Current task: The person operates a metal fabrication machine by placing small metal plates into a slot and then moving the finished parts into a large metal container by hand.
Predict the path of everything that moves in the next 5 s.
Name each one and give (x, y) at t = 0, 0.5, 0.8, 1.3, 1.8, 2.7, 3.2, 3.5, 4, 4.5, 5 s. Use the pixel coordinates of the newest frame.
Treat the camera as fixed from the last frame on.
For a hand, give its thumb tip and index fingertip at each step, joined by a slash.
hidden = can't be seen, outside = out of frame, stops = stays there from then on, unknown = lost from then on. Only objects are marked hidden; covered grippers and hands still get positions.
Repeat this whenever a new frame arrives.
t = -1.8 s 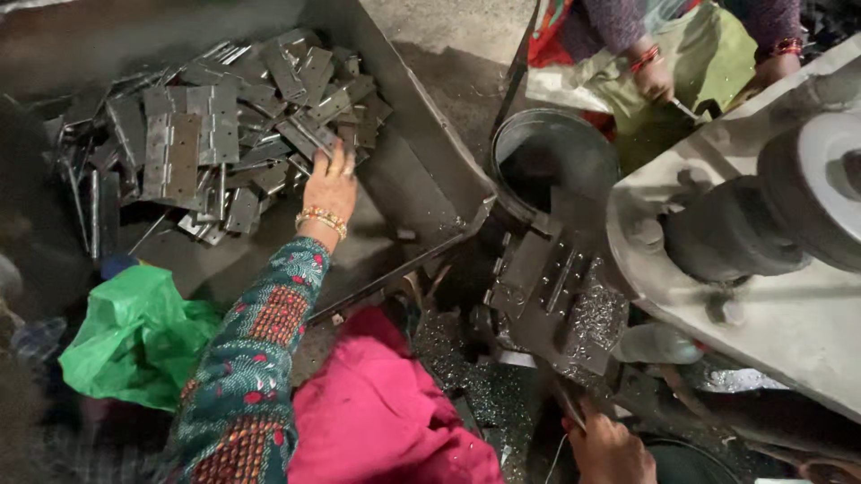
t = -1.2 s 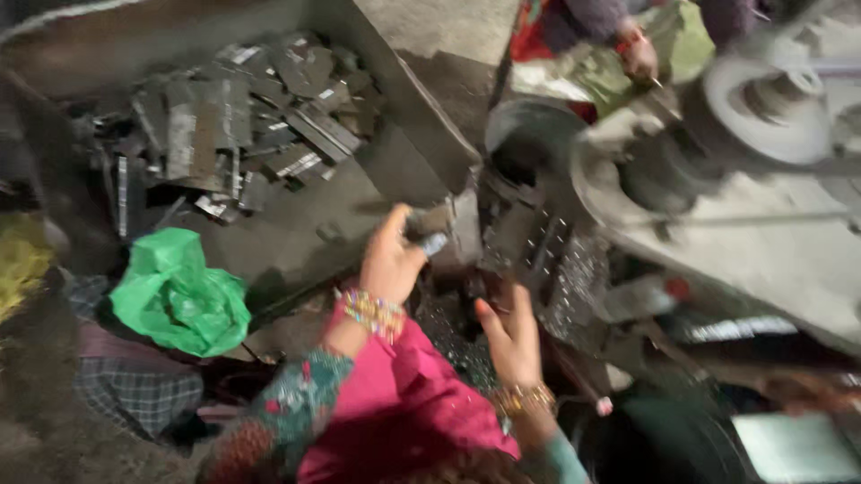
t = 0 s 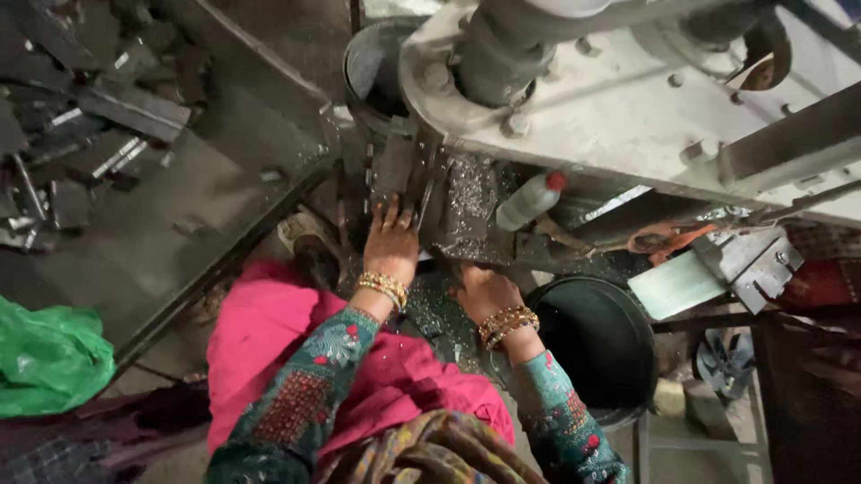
metal machine lever handle: (460, 280) (453, 303) (446, 306) (450, 303) (450, 313) (469, 278) (457, 312) (462, 286) (461, 278) (461, 286) (464, 308)
folded steel hinges: (396, 202) (389, 199) (399, 181) (405, 173) (404, 155) (420, 194) (402, 195) (401, 193) (409, 175) (403, 164) (398, 161)
left hand: (412, 239)/(413, 221) (412, 230)/(414, 208) (422, 215)/(412, 195) (424, 200)/(422, 179) (430, 178)/(422, 158) (428, 217)/(423, 208) (423, 220)/(416, 220) (419, 222)/(416, 215) (430, 209)/(424, 207) (425, 193)/(419, 188) (426, 191)/(423, 173)
right hand: (457, 293)/(466, 276) (447, 305)/(465, 299) (450, 331)/(461, 322) (449, 331)/(454, 321) (444, 335)/(456, 331) (450, 283)/(467, 262) (451, 326)/(464, 316) (454, 301)/(473, 289) (454, 291)/(467, 288) (464, 307)/(480, 294) (455, 315)/(465, 305)

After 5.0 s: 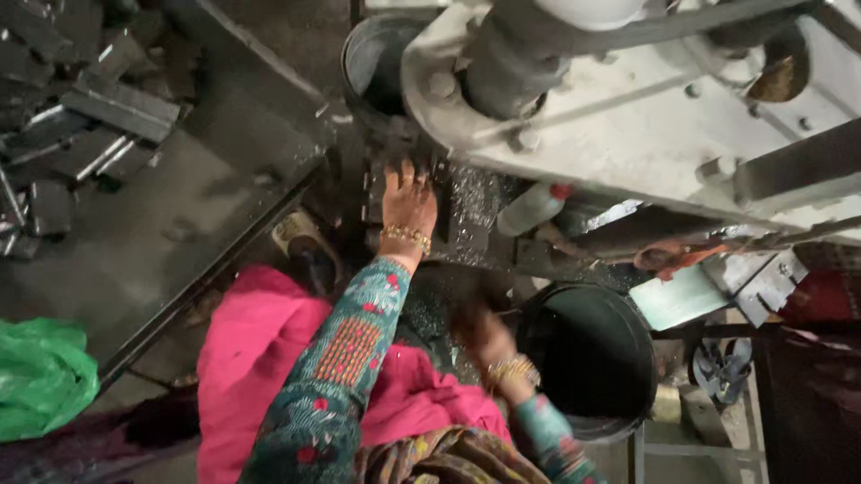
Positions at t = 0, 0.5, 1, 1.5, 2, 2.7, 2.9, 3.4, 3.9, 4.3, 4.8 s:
metal machine lever handle: (464, 317) (474, 318) (474, 318) (474, 318) (474, 318) (450, 280) (450, 302) (451, 337) (451, 288) stops
folded steel hinges: (401, 168) (393, 199) (393, 199) (393, 199) (393, 199) (393, 199) hidden hidden hidden hidden hidden
folded steel hinges: hidden hidden (119, 184) (116, 187) (352, 279) (385, 213) (390, 205) (396, 209) (394, 199) (398, 193) (397, 164)
left hand: (428, 196)/(425, 178) (240, 187)/(234, 184) (174, 215)/(144, 200) (122, 216)/(109, 214) (348, 287)/(363, 260) (397, 219)/(393, 215) (398, 234)/(401, 207) (414, 234)/(417, 212) (418, 230)/(408, 221) (421, 217)/(419, 203) (417, 191)/(412, 185)
right hand: (454, 323)/(464, 313) (504, 300)/(519, 288) (465, 299)/(485, 285) (463, 304)/(480, 280) (385, 328)/(381, 266) (437, 276)/(458, 242) (454, 323)/(465, 298) (442, 336)/(454, 330) (446, 293)/(469, 292) (452, 318)/(467, 303) (451, 312)/(467, 306)

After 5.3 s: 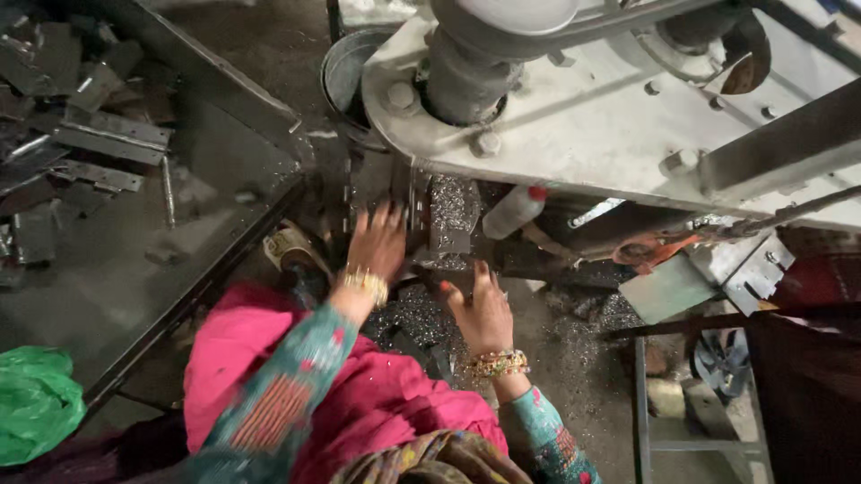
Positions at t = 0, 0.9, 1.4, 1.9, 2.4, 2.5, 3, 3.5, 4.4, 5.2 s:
metal machine lever handle: (451, 290) (448, 283) (448, 289) (450, 290) (451, 298) (448, 326) (461, 319) (458, 300) (453, 321) (458, 291)
folded steel hinges: (382, 211) (380, 215) (376, 208) (384, 197) (381, 178) (380, 176) (376, 211) (376, 211) hidden hidden
folded steel hinges: hidden hidden hidden hidden hidden hidden (195, 211) (231, 209) (386, 207) (390, 206)
left hand: (402, 248)/(404, 212) (406, 241)/(403, 235) (408, 237)/(404, 232) (415, 222)/(410, 222) (409, 202)/(405, 200) (410, 193)/(408, 185) (210, 217)/(203, 220) (225, 235)/(203, 215) (412, 230)/(406, 214) (418, 232)/(409, 220)
right hand: (447, 284)/(481, 256) (440, 296)/(464, 274) (447, 310)/(466, 298) (450, 318)/(472, 295) (450, 327)/(466, 312) (450, 350)/(463, 343) (467, 295)/(490, 274) (456, 285)/(481, 260) (440, 328)/(459, 304) (450, 303)/(477, 287)

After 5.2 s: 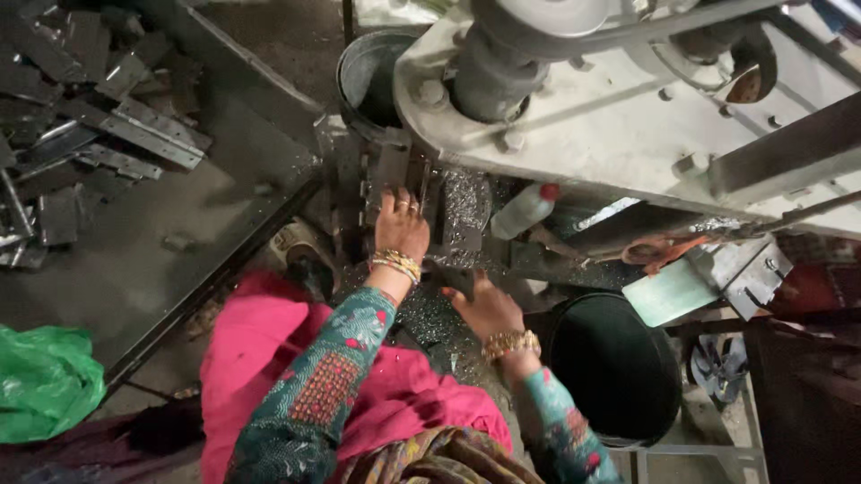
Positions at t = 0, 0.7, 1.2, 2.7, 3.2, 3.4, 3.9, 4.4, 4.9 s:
metal machine lever handle: (460, 282) (451, 315) (448, 319) (448, 311) (447, 315) (456, 283) (455, 287) (473, 303) (467, 299)
folded steel hinges: (396, 196) (395, 182) (389, 165) (388, 210) (388, 205) (396, 186) (393, 163) (397, 202) (397, 202)
long folded steel hinges: (159, 132) (159, 132) (159, 132) (159, 132) (159, 132) (159, 132) (159, 132) (159, 132) (158, 174)
left hand: (423, 223)/(413, 211) (420, 206)/(418, 182) (413, 186)/(416, 164) (408, 230)/(408, 220) (414, 222)/(410, 215) (421, 203)/(417, 197) (418, 176)/(411, 156) (299, 185)/(285, 172) (180, 184)/(170, 190)
right hand: (453, 294)/(479, 279) (440, 333)/(446, 321) (434, 336)/(455, 332) (439, 323)/(451, 309) (435, 328)/(458, 312) (449, 297)/(471, 293) (451, 306)/(464, 289) (477, 282)/(505, 265) (474, 298)/(499, 259)

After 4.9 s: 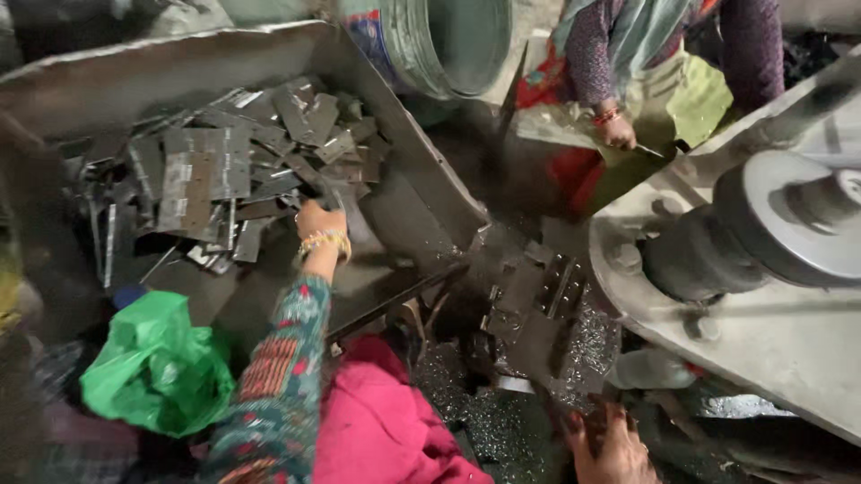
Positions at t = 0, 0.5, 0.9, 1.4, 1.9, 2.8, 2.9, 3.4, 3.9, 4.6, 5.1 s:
metal machine lever handle: (565, 419) (579, 402) (580, 397) (538, 426) (555, 392) (540, 417) (547, 396) (551, 389) (547, 421) (577, 405) (568, 395)
long folded steel hinges: (336, 208) (484, 288) (538, 341) (538, 324) (547, 307) (537, 310) (535, 307) (543, 291) (551, 269) (555, 343) (522, 326)
left hand: (333, 211)/(323, 213) (448, 266)/(445, 243) (520, 356)/(521, 340) (521, 336)/(526, 314) (531, 319)/(530, 306) (529, 321)/(530, 300) (528, 326)/(523, 310) (539, 311)/(533, 300) (550, 282)/(543, 270) (526, 368)/(537, 346) (516, 349)/(518, 328)
right hand: (573, 422)/(611, 389) (573, 395)/(598, 385) (567, 395)/(594, 376) (523, 444)/(545, 443) (547, 404)/(584, 387) (529, 430)/(564, 410) (538, 418)/(565, 407) (541, 411)/(566, 406) (532, 429)/(553, 410) (582, 392)/(606, 374) (557, 391)/(589, 376)

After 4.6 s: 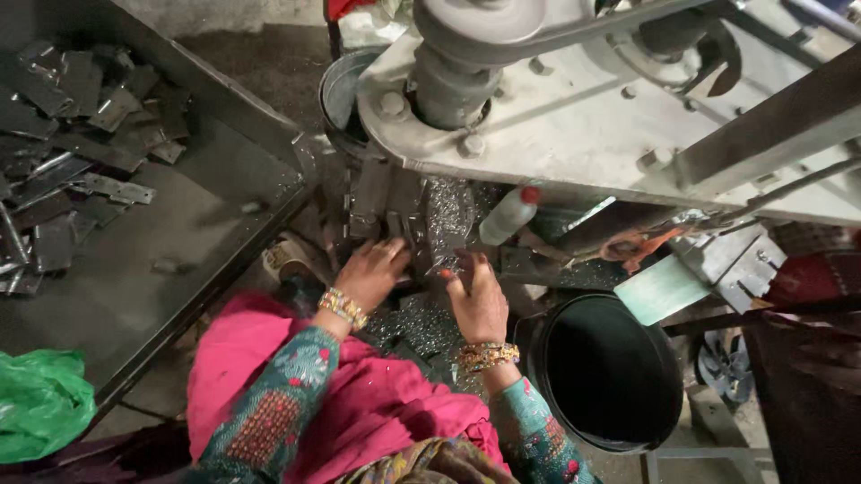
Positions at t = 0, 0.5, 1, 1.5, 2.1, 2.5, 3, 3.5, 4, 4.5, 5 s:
metal machine lever handle: (451, 286) (447, 283) (443, 321) (447, 326) (445, 302) (451, 330) (461, 313) (472, 304) (467, 302) (466, 302) (459, 286)
long folded steel hinges: (396, 237) (380, 238) (376, 229) (385, 219) (385, 197) (384, 203) (369, 212) (369, 212) (369, 212) (369, 212) hidden
narrow steel hinge with holes: (114, 190) (114, 190) (114, 190) (114, 190) (114, 190) (114, 190) (114, 190) (121, 201) (168, 207) outside (279, 206)
open brownish steel hinge: hidden hidden hidden hidden hidden hidden outside outside outside outside (106, 280)
left hand: (407, 275)/(409, 253) (400, 264)/(399, 246) (400, 250)/(397, 245) (408, 247)/(402, 243) (407, 222)/(403, 213) (415, 221)/(413, 204) (224, 225)/(221, 227) (194, 215)/(194, 216) (149, 190)/(147, 188) (42, 221)/(22, 208) (264, 223)/(270, 207)
right hand: (449, 274)/(467, 251) (434, 283)/(462, 261) (431, 344)/(452, 336) (431, 342)/(447, 328) (439, 318)/(446, 304) (449, 344)/(466, 328) (473, 296)/(492, 272) (482, 294)/(499, 267) (479, 294)/(498, 261) (475, 299)/(499, 260) (450, 285)/(467, 266)

